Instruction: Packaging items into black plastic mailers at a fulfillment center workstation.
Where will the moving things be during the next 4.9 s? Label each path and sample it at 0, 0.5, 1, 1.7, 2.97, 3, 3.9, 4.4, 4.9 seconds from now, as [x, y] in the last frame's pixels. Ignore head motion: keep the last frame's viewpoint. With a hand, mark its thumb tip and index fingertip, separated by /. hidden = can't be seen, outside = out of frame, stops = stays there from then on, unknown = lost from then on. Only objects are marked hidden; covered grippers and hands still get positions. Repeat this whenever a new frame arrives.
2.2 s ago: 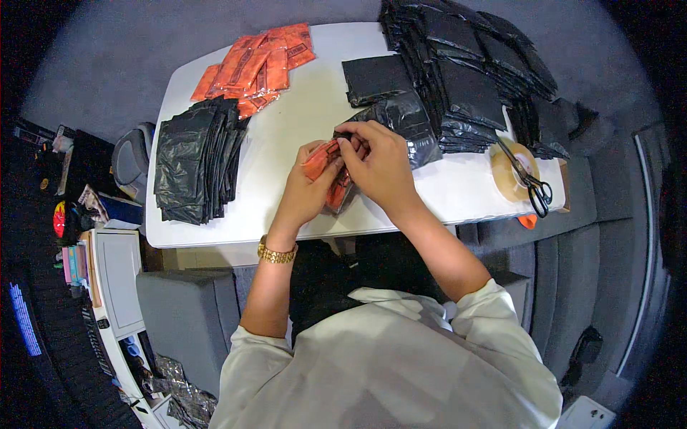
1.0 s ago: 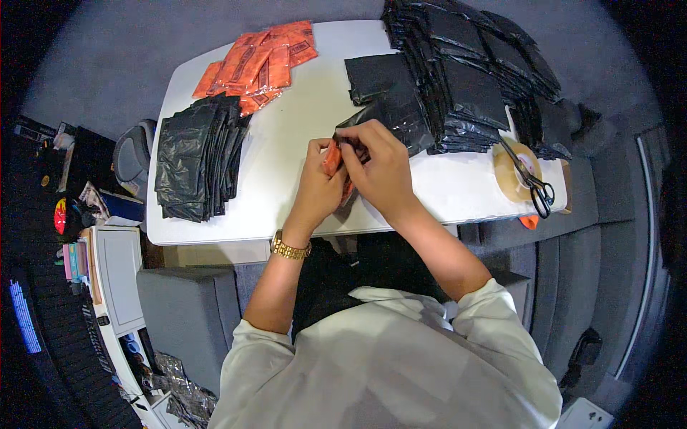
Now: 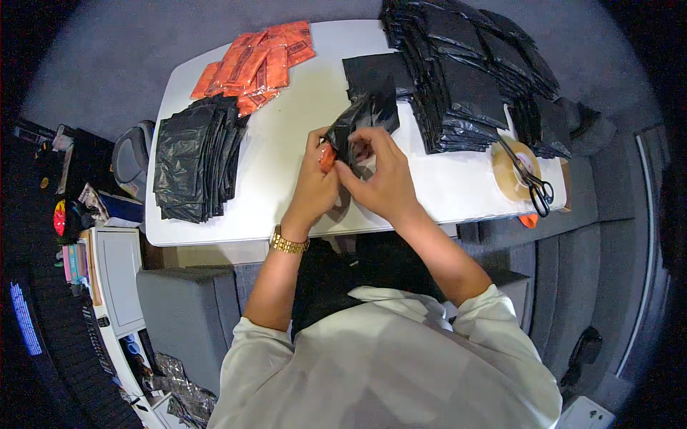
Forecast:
black plastic mailer: [363, 120] [343, 111] [345, 114] [339, 143] [364, 141] [365, 141] [352, 139] [329, 137] [344, 138]
orange packet in clear wrap: [327, 159] [322, 167] [316, 158] [339, 141] [337, 167] [338, 167] hidden hidden hidden
left hand: [341, 152]/[347, 144] [316, 139]/[330, 138] [326, 143]/[338, 142] [317, 162]/[320, 150] [332, 142]/[343, 152] [333, 143]/[344, 151] [313, 140]/[320, 135] [304, 132]/[307, 122] [319, 140]/[310, 129]
right hand: [349, 159]/[355, 140] [343, 161]/[342, 152] [342, 167]/[345, 158] [357, 121]/[361, 119] [337, 136]/[344, 134] [338, 138]/[346, 137] [388, 127]/[385, 121] [374, 142]/[368, 133] [357, 118]/[357, 113]

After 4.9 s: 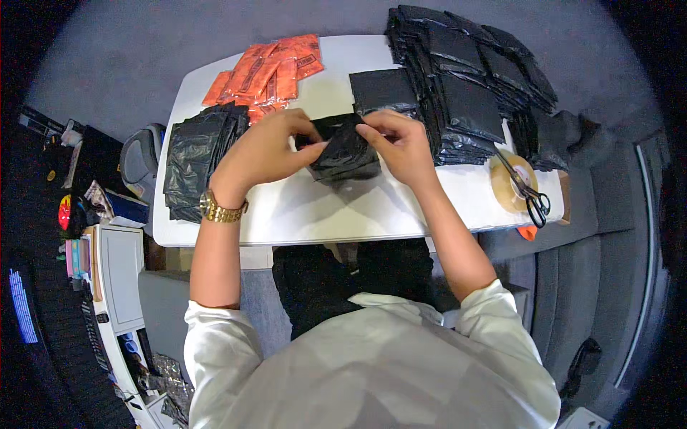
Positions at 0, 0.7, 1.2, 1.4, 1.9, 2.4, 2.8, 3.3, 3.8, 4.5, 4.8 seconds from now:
black plastic mailer: [345, 150] [335, 131] [344, 159] [343, 165] [340, 164] [342, 165] [342, 162] [330, 168] [331, 162] stops
left hand: [321, 153]/[312, 141] [293, 115]/[284, 111] [302, 104]/[297, 102] [303, 140]/[303, 120] [337, 190]/[334, 154] [334, 187]/[328, 154] [337, 182]/[336, 148] [321, 184]/[307, 168] [349, 198]/[345, 173] [329, 193]/[320, 158] [321, 193]/[313, 158]
right hand: [357, 132]/[357, 127] [369, 96]/[369, 92] [370, 114]/[373, 112] [375, 145]/[382, 123] [343, 181]/[344, 147] [346, 184]/[352, 150] [342, 176]/[345, 145] [348, 186]/[348, 160] [382, 171]/[383, 142] [331, 183]/[334, 150] [335, 182]/[340, 150]

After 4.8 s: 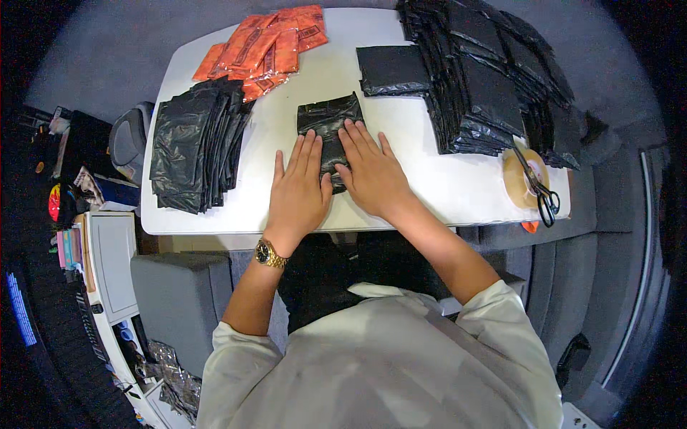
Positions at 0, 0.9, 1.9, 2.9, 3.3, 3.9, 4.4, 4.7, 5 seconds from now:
black plastic mailer: [332, 143] [330, 143] [349, 173] [346, 175] [345, 174] [382, 166] stops
left hand: [324, 176]/[316, 139] [323, 165]/[319, 130] [308, 151]/[328, 126] [322, 180]/[309, 155] [330, 149]/[311, 155] [369, 141]/[364, 129] [461, 218]/[457, 210] [470, 225]/[469, 219] [400, 139]/[395, 116]
right hand: [340, 165]/[346, 130] [336, 156]/[339, 123] [369, 137]/[364, 131] [352, 183]/[357, 152] [355, 182]/[362, 153] [371, 177]/[379, 145] stops

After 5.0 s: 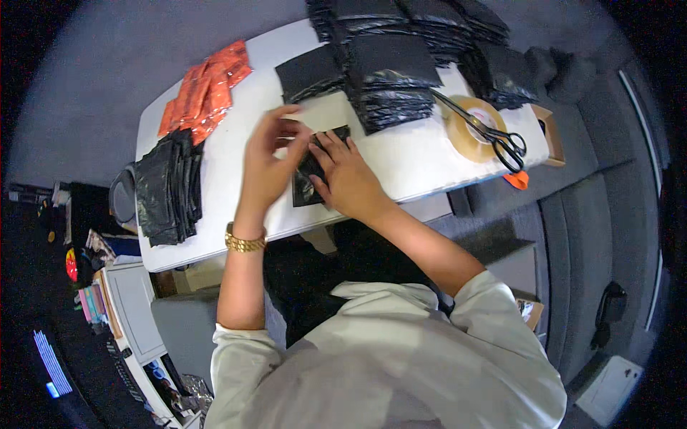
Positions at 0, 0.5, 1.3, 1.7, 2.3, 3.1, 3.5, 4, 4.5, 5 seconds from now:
black plastic mailer: [317, 167] [275, 172] [280, 171] [279, 172] [284, 168] [264, 182] [274, 180] [267, 174] [269, 174] [272, 173]
left hand: [310, 136]/[302, 117] [260, 157]/[237, 130] [260, 157]/[268, 157] [261, 160]/[271, 161] [272, 167]/[265, 148] [248, 156]/[238, 147] [274, 135]/[255, 122] [274, 195]/[262, 158] [271, 196]/[254, 161] [258, 163]/[241, 149]
right hand: [310, 182]/[309, 146] [287, 181]/[281, 150] [288, 184]/[288, 148] [287, 185]/[284, 150] [291, 184]/[286, 151] [276, 182]/[271, 152] [308, 141]/[310, 115] [273, 188]/[260, 158] [273, 190]/[271, 152] [283, 184]/[278, 147]

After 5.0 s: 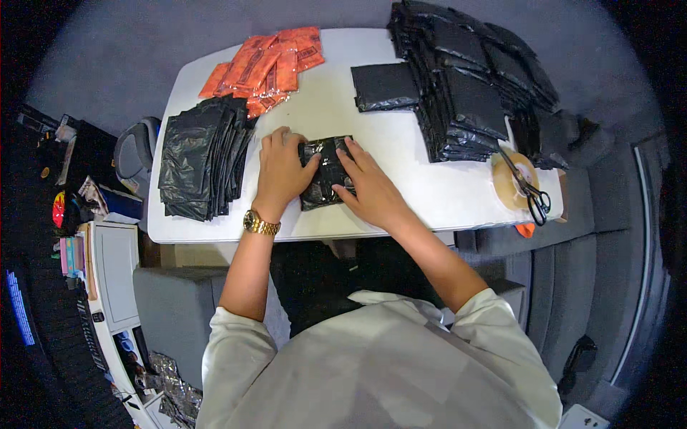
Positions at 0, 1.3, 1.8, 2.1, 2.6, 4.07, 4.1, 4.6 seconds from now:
black plastic mailer: [327, 172] [387, 78] stops
orange packet in clear wrap: [286, 72] [286, 72] [286, 72] [286, 70] [323, 110] [267, 180] stops
left hand: [314, 157]/[300, 138] [351, 101]/[349, 99] [286, 127]/[286, 143] [292, 126]/[295, 141] [260, 128]/[270, 141] [299, 173]/[295, 159] [297, 173]/[293, 161] [215, 144]/[207, 141]
right hand: [338, 186]/[342, 148] [382, 158]/[385, 145] [306, 108]/[319, 112] [284, 86]/[302, 92] [329, 140]/[322, 145] [306, 193]/[306, 163] [305, 189]/[304, 161] [305, 178]/[299, 161]

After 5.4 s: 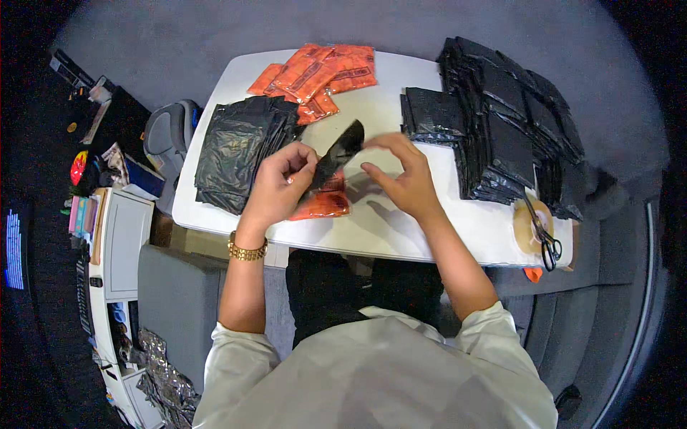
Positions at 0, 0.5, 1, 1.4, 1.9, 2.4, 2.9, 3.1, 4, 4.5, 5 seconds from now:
black plastic mailer: [333, 159] [358, 184] [418, 132] [402, 176] [400, 178] [398, 178] [399, 178] [394, 180] [398, 174] [401, 176] [419, 180]
left hand: [310, 166]/[311, 165] [330, 173]/[338, 172] [344, 107]/[339, 100] [364, 181]/[369, 189] [376, 194]/[370, 195] [374, 192]/[367, 194] [378, 199]/[367, 194] [377, 200]/[365, 191] [371, 194]/[364, 183] [384, 176]/[379, 155] [321, 176]/[327, 158]
right hand: [365, 170]/[369, 143] [395, 161]/[398, 148] [434, 122]/[440, 116] [380, 198]/[383, 195] [385, 199]/[382, 199] [384, 212]/[380, 194] [380, 209]/[380, 198] [395, 197]/[399, 192] [414, 184]/[419, 178] [416, 185]/[420, 176] [390, 188]/[398, 183]

